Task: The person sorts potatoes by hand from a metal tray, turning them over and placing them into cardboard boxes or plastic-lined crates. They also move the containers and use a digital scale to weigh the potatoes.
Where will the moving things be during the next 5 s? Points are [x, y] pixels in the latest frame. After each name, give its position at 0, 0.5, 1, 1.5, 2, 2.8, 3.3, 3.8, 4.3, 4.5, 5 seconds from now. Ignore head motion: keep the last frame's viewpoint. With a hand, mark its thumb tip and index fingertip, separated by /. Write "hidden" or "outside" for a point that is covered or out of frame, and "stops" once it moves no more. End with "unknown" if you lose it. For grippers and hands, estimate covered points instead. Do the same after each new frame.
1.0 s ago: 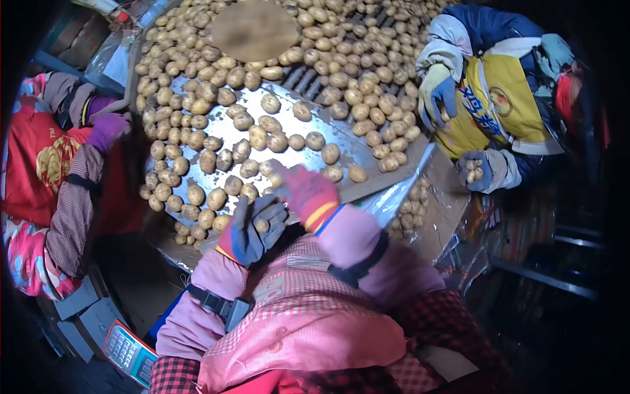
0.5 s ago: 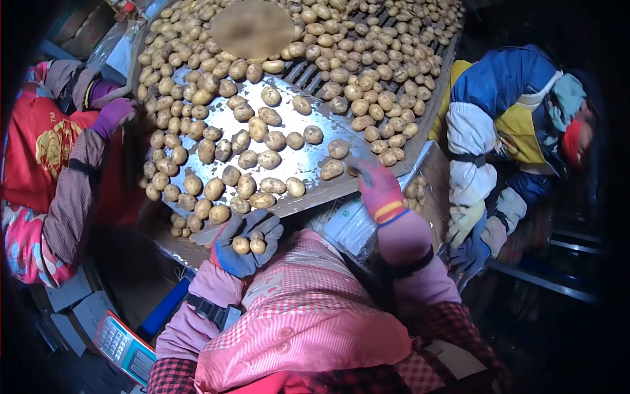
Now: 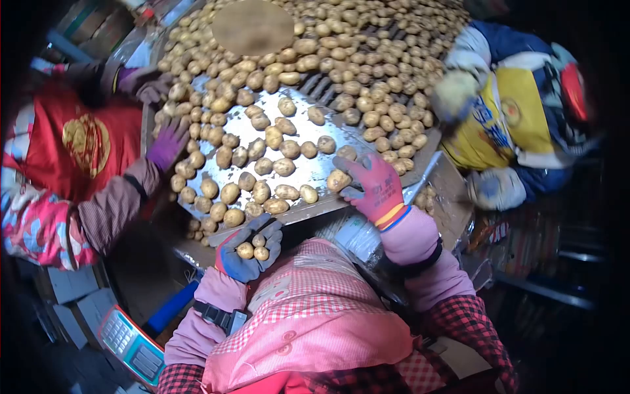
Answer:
handful of small potatoes: [253, 248] [346, 238] [379, 251] [356, 246] hidden hidden hidden hidden hidden hidden hidden
large oval potato: [339, 180] [438, 233] [492, 317] [477, 297] hidden hidden hidden hidden hidden hidden hidden
round dirt-patched potato: hidden hidden hidden hidden hidden hidden hidden hidden [309, 111] [274, 160] [295, 225]
left hand: [244, 227]/[267, 217] [344, 214]/[365, 221] [385, 222]/[401, 233] [362, 215]/[386, 226] [391, 240]/[395, 223] [295, 229]/[303, 203] [257, 205]/[253, 179] [252, 201]/[247, 176] [267, 189]/[260, 161] [286, 184]/[263, 139] [306, 240]/[298, 197]
right hand: [348, 197]/[339, 164] [427, 250]/[455, 224] [501, 321]/[500, 308] [484, 302]/[494, 302] [445, 266]/[432, 254] [478, 289]/[481, 285] [365, 159]/[386, 132] [354, 85]/[358, 77] [308, 118]/[308, 101] [291, 147]/[275, 146] [288, 214]/[302, 209]

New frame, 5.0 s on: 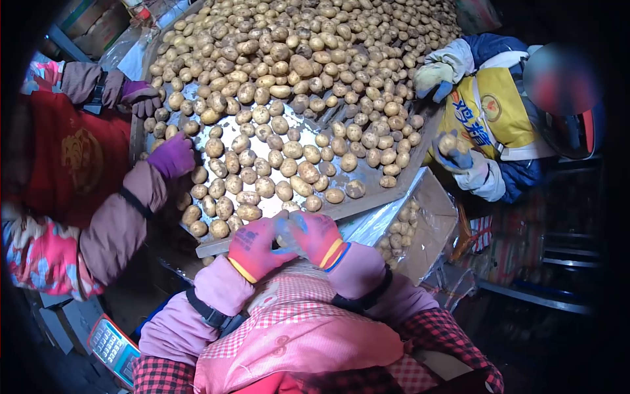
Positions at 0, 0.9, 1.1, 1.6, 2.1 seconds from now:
left hand: [296, 253]/[288, 212] [263, 204]/[257, 184] [264, 204]/[260, 186] [269, 185]/[282, 183] [257, 190]/[276, 188]
right hand: [278, 228]/[291, 222] [341, 167]/[331, 153] [337, 171]/[327, 158] [322, 144]/[316, 126] [289, 124]/[310, 102]

